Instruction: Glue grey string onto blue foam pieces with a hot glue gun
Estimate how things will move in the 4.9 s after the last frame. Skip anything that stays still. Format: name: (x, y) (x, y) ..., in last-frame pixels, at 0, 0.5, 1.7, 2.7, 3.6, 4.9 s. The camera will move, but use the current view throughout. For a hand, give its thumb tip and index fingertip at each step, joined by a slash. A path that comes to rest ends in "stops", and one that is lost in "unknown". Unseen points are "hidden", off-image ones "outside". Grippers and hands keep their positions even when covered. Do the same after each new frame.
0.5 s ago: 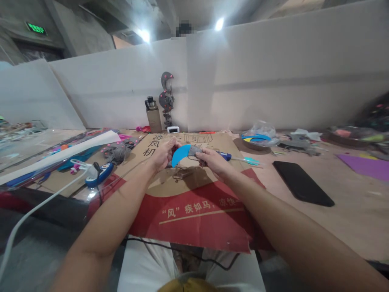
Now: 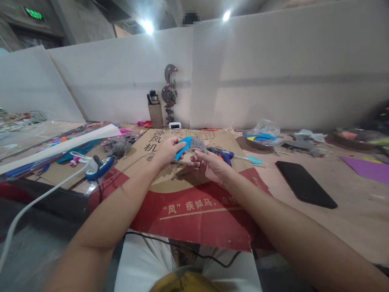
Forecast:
blue hot glue gun: (224, 155) (224, 155) hidden hidden hidden (210, 148)
blue foam crescent piece: (185, 145) (186, 149) (197, 141) (191, 139) (134, 122) (163, 126)
grey string: (181, 168) (184, 168) (194, 162) (193, 164) (165, 155) (172, 177)
left hand: (188, 142)/(184, 146) (189, 148)/(186, 149) (180, 131)/(190, 144) (196, 146)/(193, 146) (139, 124)/(137, 125) (168, 129)/(166, 131)
right hand: (194, 151)/(194, 151) (194, 155)/(193, 158) (210, 140)/(214, 142) (208, 141)/(209, 143) (201, 153)/(196, 158) (212, 156)/(217, 157)

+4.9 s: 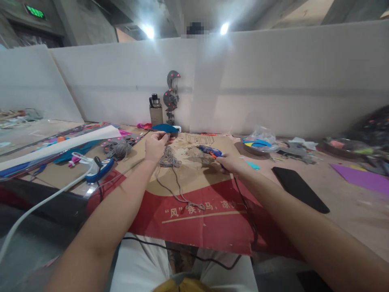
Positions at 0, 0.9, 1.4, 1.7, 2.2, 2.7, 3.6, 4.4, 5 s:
blue hot glue gun: (211, 152) (203, 147) (202, 147) (200, 148) (201, 148) (200, 148) (203, 146) (205, 147) (207, 145)
blue foam crescent piece: (166, 129) (176, 136) stops
grey string: (174, 180) (177, 186) stops
left hand: (171, 132)/(169, 135) (180, 142)/(179, 145) (184, 141)/(181, 145) (183, 142)/(181, 145) (181, 142)/(180, 144) (183, 141)/(181, 145) (179, 141)/(178, 143) stops
right hand: (213, 160)/(218, 161) (198, 156)/(196, 153) (198, 157)/(197, 153) (197, 157)/(197, 151) (199, 157)/(199, 151) (197, 158)/(197, 152) (201, 156)/(201, 151) stops

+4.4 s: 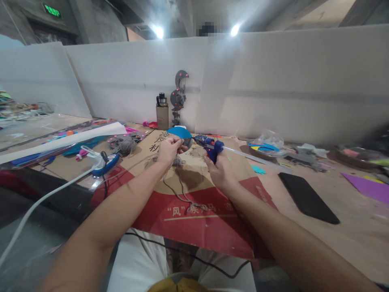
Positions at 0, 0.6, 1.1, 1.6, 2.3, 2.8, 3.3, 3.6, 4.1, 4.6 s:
blue hot glue gun: (210, 147) (213, 145) (211, 146) (214, 145) (218, 159) (235, 159) stops
blue foam crescent piece: (181, 133) (181, 133) (181, 133) (180, 133) (190, 137) (196, 139) stops
grey string: (181, 187) (181, 187) (182, 187) (182, 188) (184, 193) (189, 198) (197, 202) stops
left hand: (184, 139)/(183, 142) (185, 139)/(182, 141) (186, 138)/(182, 142) (185, 138)/(181, 141) (190, 144)/(190, 144) (197, 146)/(196, 147) (200, 145)/(194, 148) stops
right hand: (206, 156)/(206, 153) (206, 154)/(206, 152) (205, 155)/(205, 153) (207, 153)/(209, 153) (213, 151)/(219, 157) (204, 151)/(209, 154) (210, 148)/(210, 151) (210, 148)/(210, 151) (206, 150)/(210, 153) (206, 150)/(211, 153)

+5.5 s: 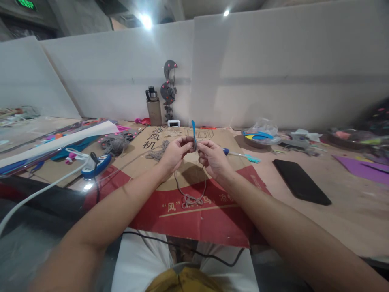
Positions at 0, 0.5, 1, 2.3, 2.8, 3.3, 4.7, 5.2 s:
blue hot glue gun: (225, 151) (225, 151) (225, 151) (225, 151) (225, 151) hidden (202, 143) (202, 143)
blue foam crescent piece: (194, 133) (203, 133) (204, 134) (204, 136) (188, 127) (188, 128) (191, 130) (191, 129)
left hand: (196, 143)/(193, 141) (197, 143)/(195, 142) (195, 142)/(192, 142) (192, 140)/(187, 142) (179, 134)/(177, 136) (178, 134)/(175, 135) (184, 137)/(180, 138) (184, 137)/(180, 138)
right hand: (197, 144)/(202, 146) (197, 144)/(198, 145) (198, 143)/(201, 146) (201, 142)/(202, 144) (218, 138)/(219, 147) unknown

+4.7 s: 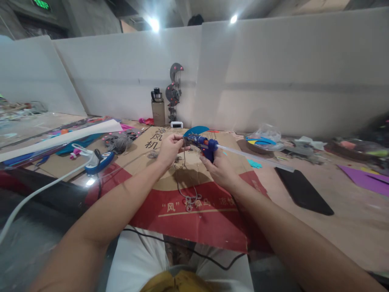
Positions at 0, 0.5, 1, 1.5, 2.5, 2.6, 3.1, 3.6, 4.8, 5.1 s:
blue hot glue gun: (205, 145) (205, 145) (208, 145) (211, 144) (227, 158) stops
left hand: (187, 138)/(183, 139) (187, 139)/(183, 139) (185, 137)/(182, 138) (184, 137)/(181, 137) (184, 139)/(185, 137) (185, 141)/(187, 138) (188, 139)/(186, 138) (189, 137)/(187, 139) (190, 138)/(190, 143) (196, 142)/(192, 145)
right hand: (201, 154)/(200, 148) (201, 154)/(199, 146) (203, 153)/(202, 147) (205, 152)/(205, 146) (215, 146)/(219, 150) (200, 143)/(204, 143) (194, 144)/(196, 144) (197, 143)/(197, 145) stops

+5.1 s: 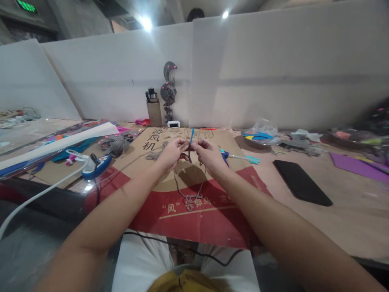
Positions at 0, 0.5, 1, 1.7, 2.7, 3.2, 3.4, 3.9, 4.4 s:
blue hot glue gun: (224, 155) (224, 155) (224, 155) (224, 155) (207, 152) (213, 156) (216, 145) (206, 136) (199, 142)
blue foam crescent piece: (192, 138) (187, 139) (187, 138) (186, 134) (174, 130) stops
left hand: (193, 141)/(190, 144) (191, 149)/(192, 150) (193, 146)/(193, 145) (189, 139)/(186, 143) (176, 135)/(176, 138) (177, 136)/(177, 138) (178, 135)/(177, 138) (177, 137)/(176, 140) (179, 138)/(177, 141)
right hand: (192, 143)/(193, 146) (193, 145)/(191, 148) (194, 144)/(194, 147) (194, 143)/(193, 144) (204, 152)/(202, 155) (216, 163)/(218, 161) (217, 152)/(220, 152) (198, 145)/(199, 143) (197, 151)/(196, 146)

